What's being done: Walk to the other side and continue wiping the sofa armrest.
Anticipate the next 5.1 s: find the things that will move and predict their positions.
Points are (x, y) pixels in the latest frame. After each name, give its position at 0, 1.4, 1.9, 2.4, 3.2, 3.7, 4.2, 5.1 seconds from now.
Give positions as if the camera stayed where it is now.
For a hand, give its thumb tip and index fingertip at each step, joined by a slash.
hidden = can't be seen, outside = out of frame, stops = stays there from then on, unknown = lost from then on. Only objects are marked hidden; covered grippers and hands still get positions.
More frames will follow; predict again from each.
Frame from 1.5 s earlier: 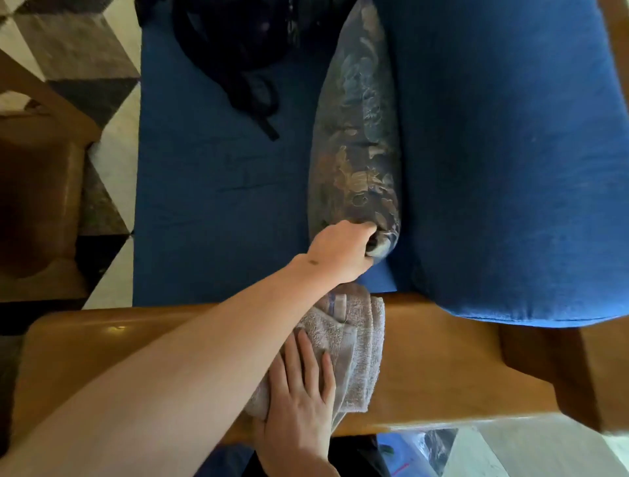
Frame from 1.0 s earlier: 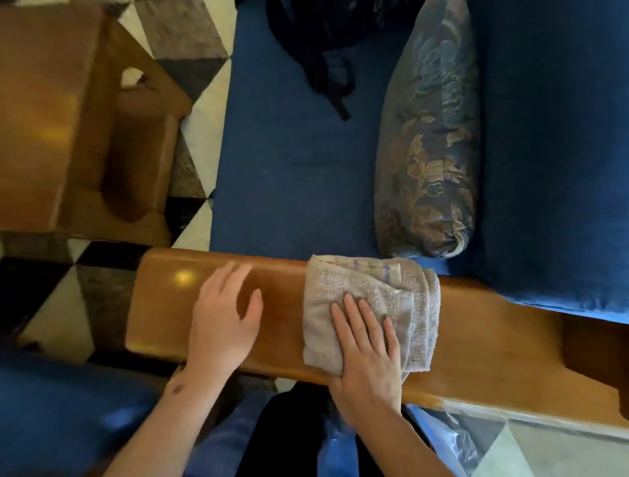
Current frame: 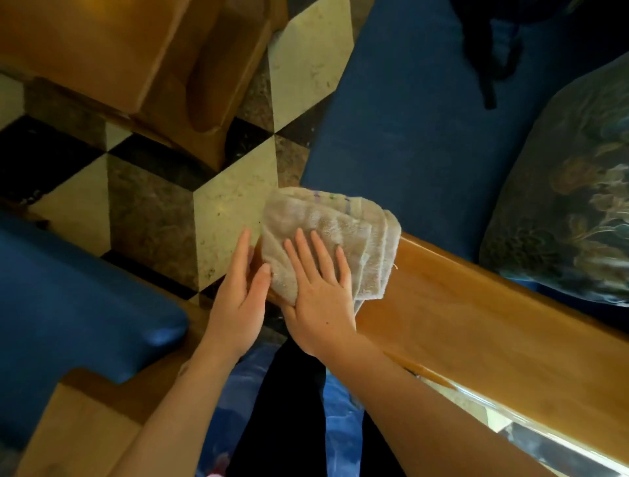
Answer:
folded grey towel: (329, 246) (447, 312) (337, 280) (574, 381) (450, 313) (220, 254) outside outside
left hand: (269, 263)/(250, 227) (305, 270)/(293, 240) (289, 271)/(267, 242) (539, 390)/(536, 342) (385, 327)/(393, 294) (165, 292)/(170, 277) outside outside
right hand: (281, 289)/(292, 240) (371, 332)/(410, 287) (348, 339)/(312, 311) (536, 437)/(522, 388) (423, 375)/(402, 328) (195, 241)/(174, 229) outside outside

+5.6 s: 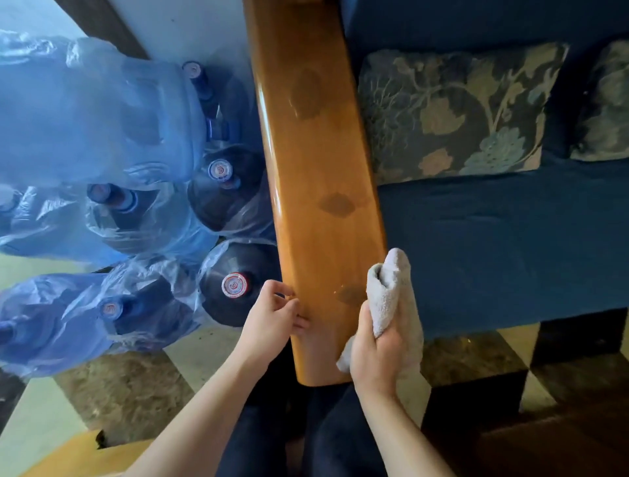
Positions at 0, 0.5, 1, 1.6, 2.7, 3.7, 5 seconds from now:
folded grey towel: (391, 310) (339, 305) (411, 313) (349, 317) (329, 231) (345, 279) (334, 219)
left hand: (291, 302)/(291, 298) (265, 282)/(276, 298) (284, 315)/(287, 264) (290, 288)/(250, 266) (269, 246)/(264, 205) (275, 197)/(279, 176) (273, 164)/(272, 153)
right hand: (369, 298)/(385, 279) (300, 345)/(293, 299) (399, 306)/(413, 295) (334, 370)/(313, 338) (315, 283)/(301, 241) (314, 281)/(321, 276) (310, 272)/(294, 232)

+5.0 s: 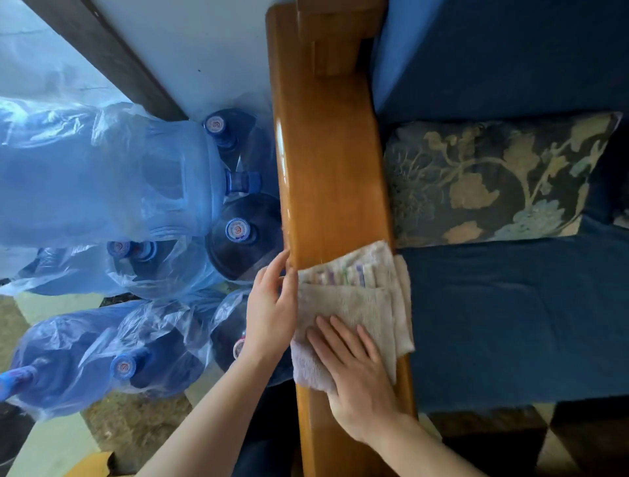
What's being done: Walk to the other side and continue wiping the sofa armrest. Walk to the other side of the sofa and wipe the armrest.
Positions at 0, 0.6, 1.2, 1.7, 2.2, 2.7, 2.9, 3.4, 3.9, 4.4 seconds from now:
folded grey towel: (352, 313) (372, 433) (337, 134) (364, 418) outside hidden hidden hidden hidden hidden
left hand: (292, 265)/(291, 246) (314, 348)/(316, 314) (299, 289)/(284, 263) (313, 401)/(320, 385) outside/(434, 424) unknown
right hand: (324, 372)/(310, 326) outside/(336, 445) (306, 172)/(300, 136) outside/(319, 433) outside unknown

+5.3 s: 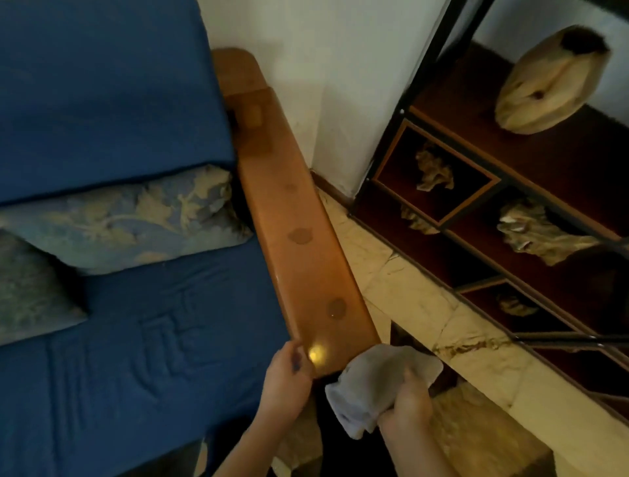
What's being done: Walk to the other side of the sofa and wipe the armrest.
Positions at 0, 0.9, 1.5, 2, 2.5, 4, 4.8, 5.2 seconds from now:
folded grey towel: (378, 384) (332, 285) (336, 321) (354, 320) (331, 330) (320, 220) (330, 276) (308, 195)
left hand: (306, 352)/(308, 339) (281, 298)/(289, 304) (289, 305)/(285, 312) (282, 306)/(287, 319) (262, 304)/(266, 301) (265, 234)/(262, 235) (280, 246)/(275, 222) (279, 223)/(249, 178)
right hand: (401, 367)/(391, 366) (295, 309)/(308, 274) (347, 357)/(323, 343) (317, 300)/(343, 294) (318, 370)/(311, 339) (309, 236)/(319, 213) (312, 298)/(317, 267) (285, 194)/(305, 178)

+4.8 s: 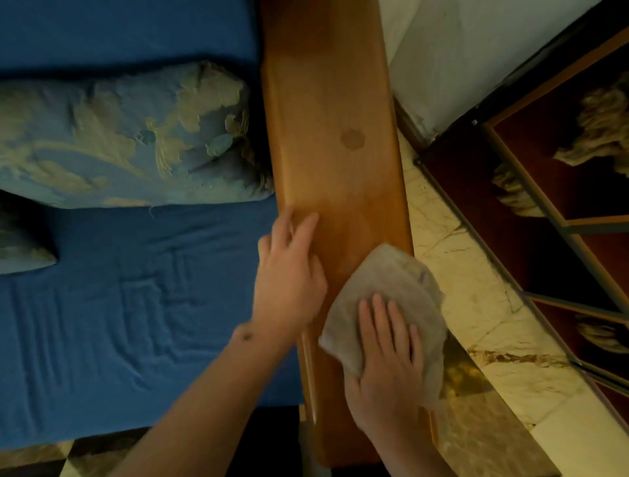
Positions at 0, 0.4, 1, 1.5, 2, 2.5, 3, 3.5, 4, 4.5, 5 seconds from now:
folded grey towel: (385, 320) (382, 161) (333, 48) (351, 219) (382, 351) (348, 100) (341, 116) (374, 378) (341, 96) (355, 188) (388, 443)
left hand: (313, 255)/(312, 208) (319, 203)/(279, 104) (321, 203)/(269, 92) (319, 279)/(265, 205) (326, 408)/(335, 324) (309, 157)/(325, 84) (323, 188)/(329, 126) outside/(362, 410) (355, 193)/(339, 90) (346, 274)/(351, 199) outside/(354, 436)
right hand: (348, 346)/(367, 298) (339, 152)/(384, 122) (286, 87)/(292, 39) (315, 277)/(306, 230) (338, 412)/(323, 367) (311, 159)/(307, 106) (300, 187)/(299, 126) (334, 444)/(323, 389) (310, 154)/(301, 98) (316, 258)/(309, 198) outside/(319, 458)

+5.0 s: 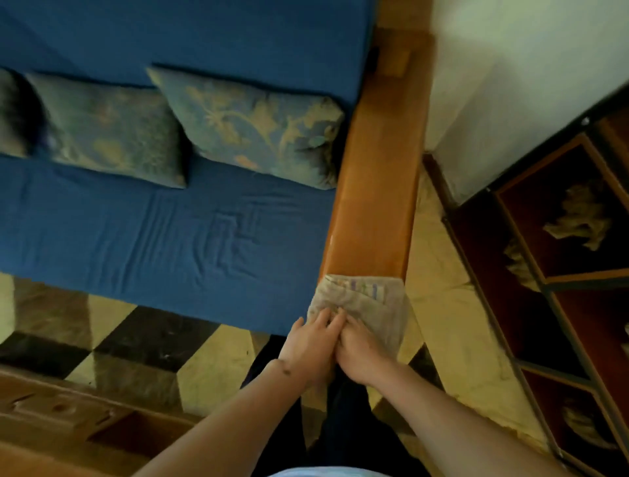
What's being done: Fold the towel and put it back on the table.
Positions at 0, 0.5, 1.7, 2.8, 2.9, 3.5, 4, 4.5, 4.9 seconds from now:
folded grey towel: (361, 313) (110, 275) outside outside outside outside outside outside outside
left hand: (327, 349)/(342, 305) (59, 289)/(71, 279) outside outside outside outside outside outside outside
right hand: (326, 329)/(317, 311) (135, 296)/(110, 278) outside outside outside outside outside outside outside

